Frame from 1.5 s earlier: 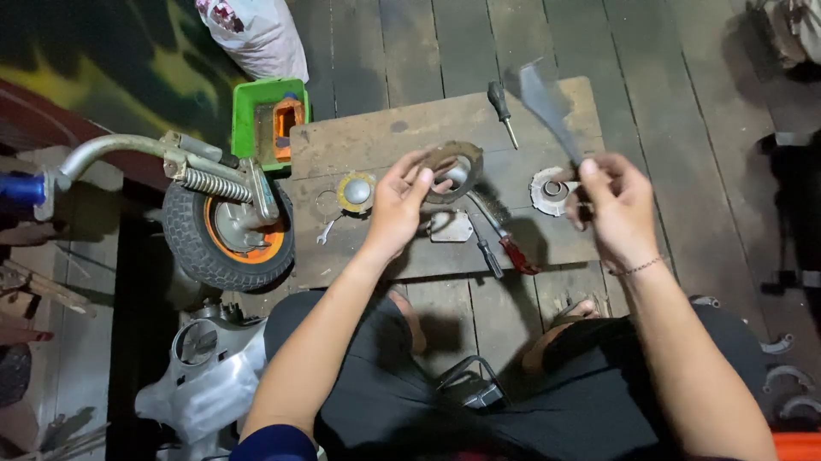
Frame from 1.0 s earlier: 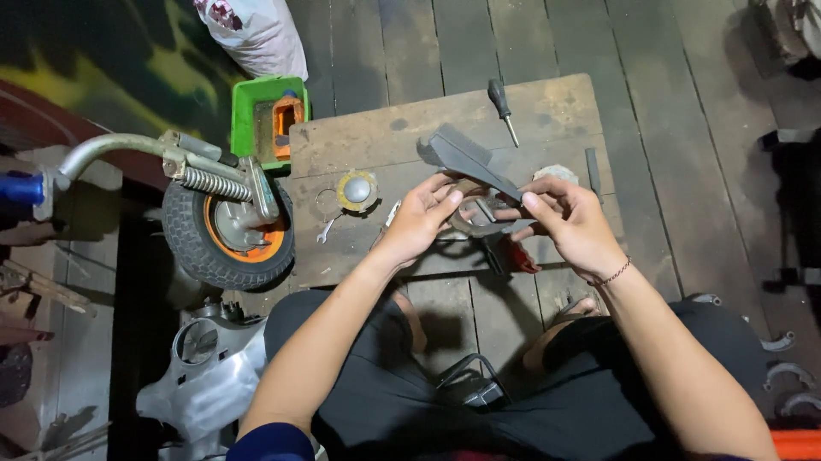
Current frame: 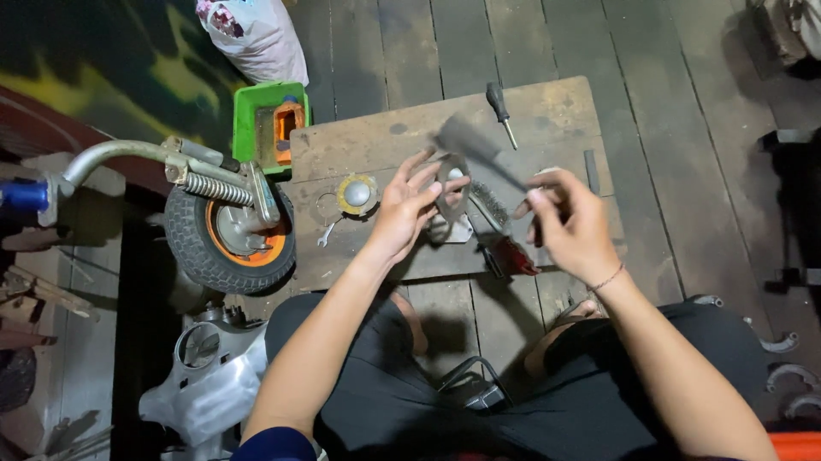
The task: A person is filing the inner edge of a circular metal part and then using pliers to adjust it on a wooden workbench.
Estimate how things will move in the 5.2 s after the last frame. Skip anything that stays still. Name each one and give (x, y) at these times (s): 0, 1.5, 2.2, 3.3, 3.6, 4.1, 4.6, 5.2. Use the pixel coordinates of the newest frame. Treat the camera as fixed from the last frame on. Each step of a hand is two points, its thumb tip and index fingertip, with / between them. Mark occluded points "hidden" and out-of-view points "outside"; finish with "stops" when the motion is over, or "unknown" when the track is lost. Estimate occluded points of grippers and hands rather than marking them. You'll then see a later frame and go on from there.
flat metal clutch plate ring: (446, 199) (441, 189) (443, 189) (439, 189) (441, 191) (450, 191) (461, 204) (474, 212)
black wire brush: (500, 170) (495, 187) (511, 161) (516, 156) (510, 168) (536, 142) (517, 156) (478, 193)
left hand: (441, 184)/(428, 149) (418, 198)/(416, 132) (405, 195)/(418, 135) (390, 166)/(421, 132) (396, 168)/(418, 135) (455, 204)/(432, 144) (438, 194)/(423, 146) (442, 188)/(480, 198)
right hand: (536, 192)/(529, 183) (534, 192)/(527, 189) (549, 180)/(543, 178) (551, 180)/(548, 178) (548, 185)/(545, 186) (579, 169)/(576, 168) (538, 181)/(534, 175) (507, 204)/(503, 199)

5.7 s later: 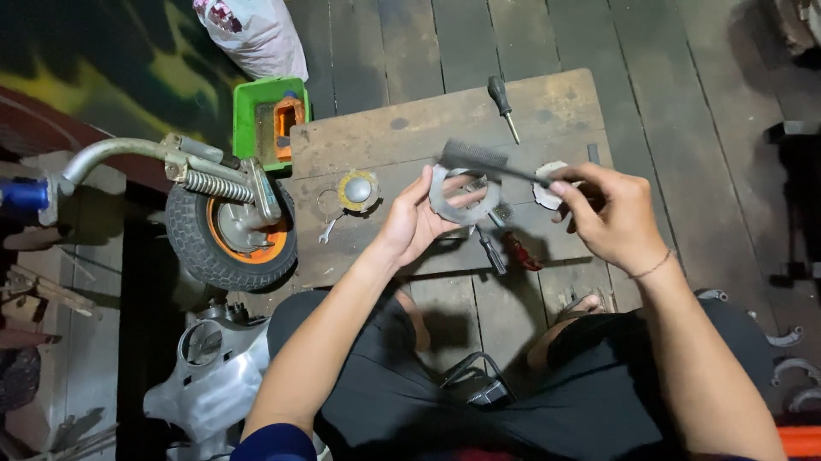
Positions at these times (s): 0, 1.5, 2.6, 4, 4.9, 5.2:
flat metal clutch plate ring: (464, 190) (432, 159) (434, 164) (445, 173) (449, 171) (485, 203)
black wire brush: (513, 173) (521, 167) (521, 171) (494, 208) (559, 129) (502, 167)
left hand: (429, 165)/(457, 169) (410, 157)/(420, 140) (413, 160)/(421, 141) (420, 164)/(429, 156) (429, 169)/(439, 149) (469, 220)/(508, 207)
right hand: (556, 180)/(549, 177) (558, 177)/(554, 176) (565, 181)/(558, 179) (527, 214)/(519, 212) (591, 161)/(587, 158) (527, 186)/(519, 187)

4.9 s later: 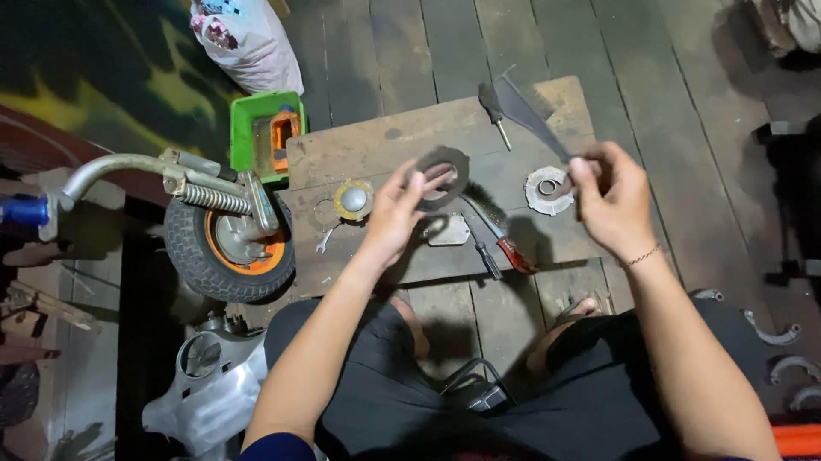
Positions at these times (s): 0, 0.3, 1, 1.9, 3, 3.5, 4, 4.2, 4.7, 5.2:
flat metal clutch plate ring: (439, 177) (475, 207) (483, 205) (443, 168) (423, 159) (422, 160) (423, 164) (423, 165) (439, 177) (433, 168)
black wire brush: (544, 133) (490, 171) (495, 173) (488, 181) (516, 159) (532, 145) (515, 163) (523, 149) (488, 176) (482, 199)
left hand: (419, 175)/(428, 155) (460, 224)/(497, 210) (437, 177)/(474, 179) (387, 158)/(418, 153) (389, 162)/(395, 157) (389, 163)/(393, 160) (390, 167)/(395, 164) (390, 168)/(395, 165) (404, 164)/(417, 166) (402, 164)/(409, 162)
right hand: (576, 163)/(573, 160) (514, 189)/(508, 190) (519, 188)/(514, 183) (522, 189)/(514, 186) (548, 180)/(545, 173) (568, 165)/(569, 162) (552, 177)/(549, 176) (565, 165)/(566, 167) (520, 191)/(516, 186) (514, 208)/(508, 205)

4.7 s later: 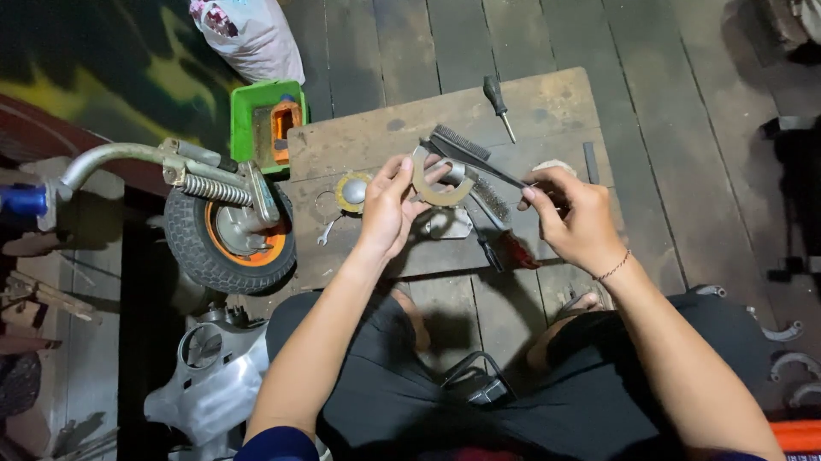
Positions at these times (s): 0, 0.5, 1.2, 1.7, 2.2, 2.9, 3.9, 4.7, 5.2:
flat metal clutch plate ring: (444, 172) (438, 162) (422, 147) (428, 151) stops
black wire brush: (494, 172) (487, 195) (525, 148) (515, 162) (513, 167) (526, 153) (489, 196) (517, 164) (527, 158)
left hand: (409, 158)/(422, 160) (406, 158)/(413, 156) (384, 155)/(388, 148) (391, 157)/(394, 150) (394, 157)/(398, 152) stops
right hand: (527, 187)/(522, 182) (519, 204)/(513, 201) (561, 169)/(558, 170) (549, 179)/(548, 173) (555, 190)/(551, 179) (565, 171)/(561, 166) (523, 205)/(518, 203) (555, 185)/(552, 178) (565, 176)/(561, 173)

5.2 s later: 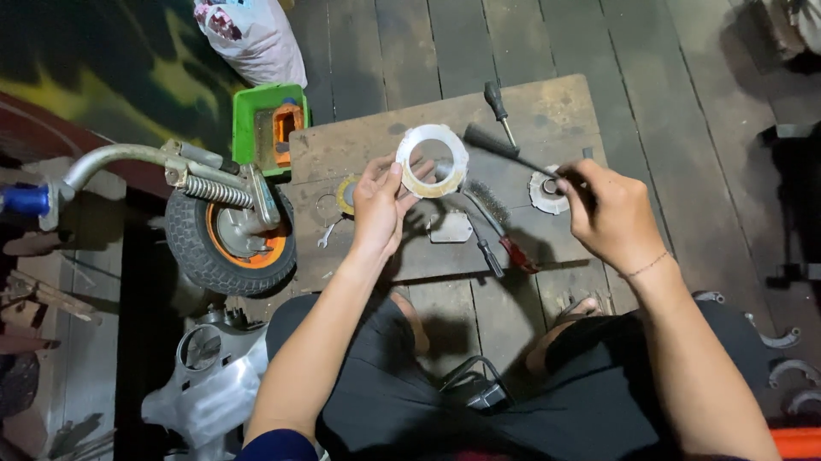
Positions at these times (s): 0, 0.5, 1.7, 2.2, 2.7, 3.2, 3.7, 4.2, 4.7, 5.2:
flat metal clutch plate ring: (432, 160) (438, 165) (444, 171) (429, 157) (428, 160) (444, 170) (442, 165) (456, 177) (455, 178) (460, 184)
black wire brush: (527, 163) (530, 158) (494, 207) (550, 144) (518, 177) (492, 210) (525, 165) (516, 163) (494, 182) (502, 185)
left hand: (395, 165)/(398, 159) (401, 165)/(404, 159) (411, 170)/(414, 162) (394, 162)/(397, 159) (393, 165)/(398, 156) (410, 170)/(415, 163) (405, 166)/(410, 159) (420, 174)/(425, 166) (424, 175)/(429, 166) (434, 179)/(439, 168)
right hand: (564, 181)/(560, 178) (568, 174)/(565, 167) (526, 215)/(521, 208) (586, 169)/(585, 163) (554, 193)/(548, 187) (527, 221)/(521, 213) (560, 181)/(555, 177) (551, 183)/(548, 179) (524, 210)/(519, 198) (523, 201)/(516, 196)

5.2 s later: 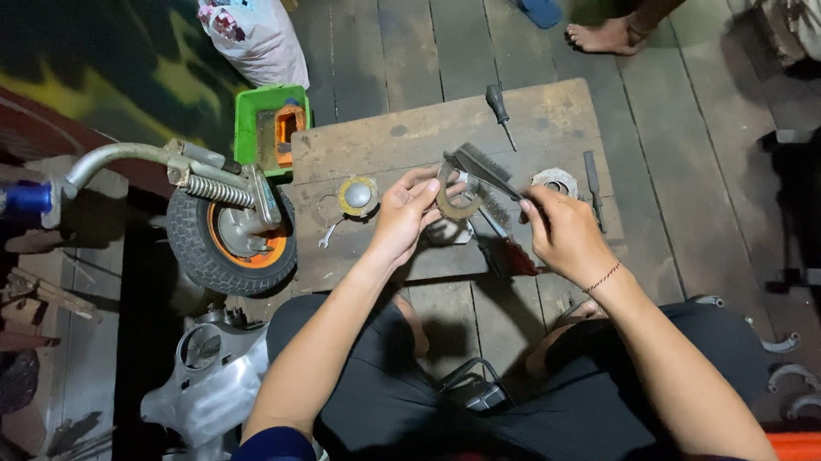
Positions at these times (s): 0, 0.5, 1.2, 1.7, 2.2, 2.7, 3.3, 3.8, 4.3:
flat metal clutch plate ring: (462, 186) (464, 187) (465, 187) (457, 177) (443, 167) (441, 166) (433, 162) (438, 164) (414, 169)
black wire brush: (504, 187) (500, 196) (505, 194) (510, 189) (526, 168) (508, 186) (505, 205) (504, 200) (557, 176)
left hand: (436, 181)/(441, 170) (442, 183)/(446, 172) (437, 182)/(443, 171) (424, 176)/(430, 165) (407, 170)/(412, 160) (406, 168)/(411, 158) (398, 169)/(403, 157) (402, 169)/(406, 157) (385, 167)/(386, 158)
right hand: (525, 203)/(518, 198) (510, 208)/(508, 198) (514, 207)/(516, 200) (517, 204)/(520, 196) (529, 189)/(532, 182) (519, 203)/(516, 196) (518, 216)/(516, 212) (519, 211)/(520, 208) (567, 205)/(571, 193)

